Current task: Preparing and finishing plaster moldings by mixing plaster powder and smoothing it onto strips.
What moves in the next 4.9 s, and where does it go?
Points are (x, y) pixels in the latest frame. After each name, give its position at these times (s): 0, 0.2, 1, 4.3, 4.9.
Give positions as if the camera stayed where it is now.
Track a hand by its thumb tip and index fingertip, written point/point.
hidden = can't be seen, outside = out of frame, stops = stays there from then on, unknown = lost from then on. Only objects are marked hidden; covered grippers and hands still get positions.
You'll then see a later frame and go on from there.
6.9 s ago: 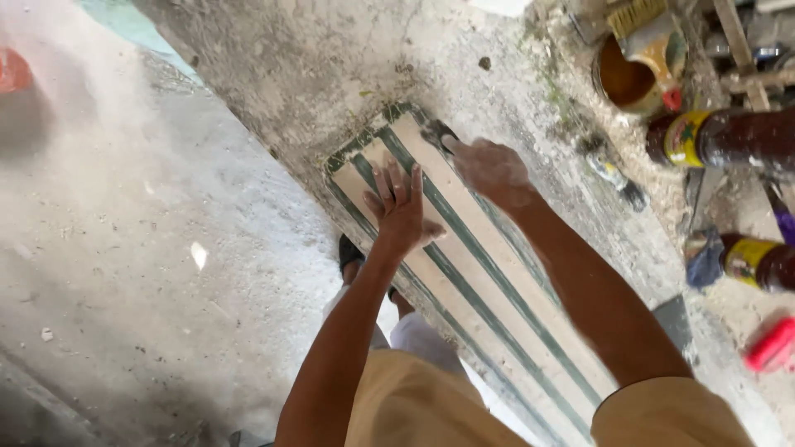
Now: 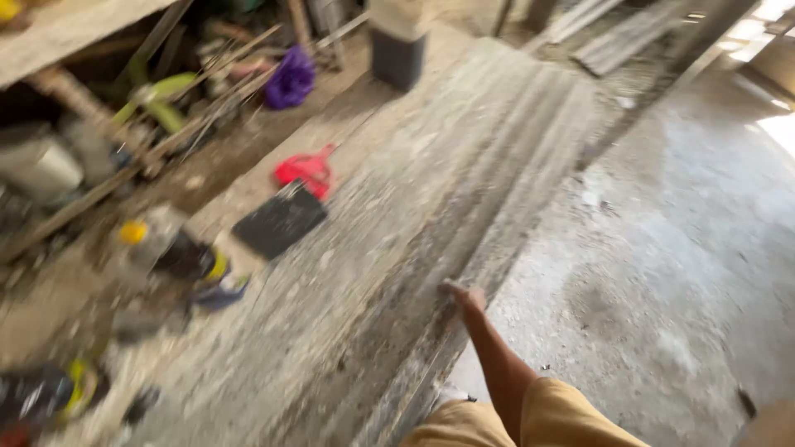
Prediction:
long green ribbed mold: (435, 255) (387, 327) (376, 360) (376, 260) (300, 303)
right hand: (444, 282)/(450, 289) (454, 301)/(450, 278) (436, 265)/(461, 274) (387, 264)/(394, 245) (356, 283)/(356, 243)

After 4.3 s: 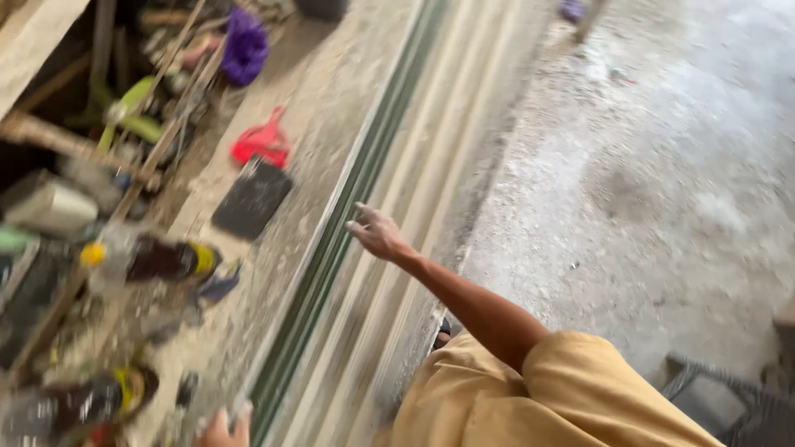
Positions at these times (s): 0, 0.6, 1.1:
long green ribbed mold: (338, 223) (289, 281) (289, 283)
right hand: (348, 225)/(355, 203) (337, 248)/(327, 209) (335, 214)/(331, 182)

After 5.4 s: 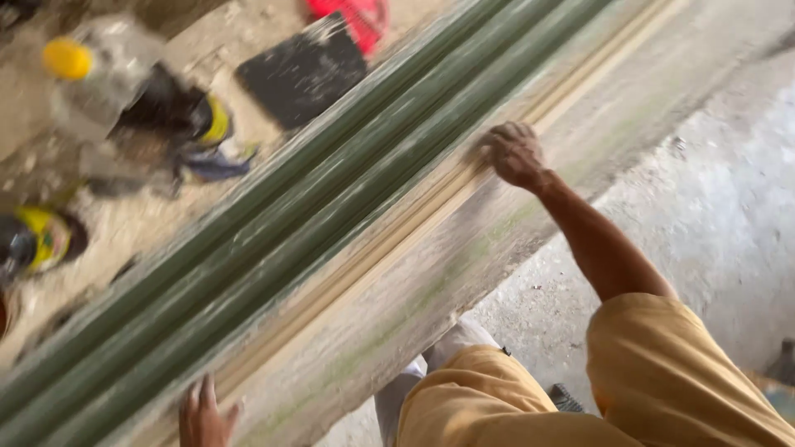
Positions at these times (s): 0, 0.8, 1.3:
bunch of beige plaster strips: (379, 248) (355, 279) (422, 231)
left hand: (242, 416)/(215, 388) (263, 400)/(223, 381) (200, 379)/(185, 396)
right hand: (488, 146)/(483, 144) (500, 163)/(481, 134) (523, 174)/(520, 138)

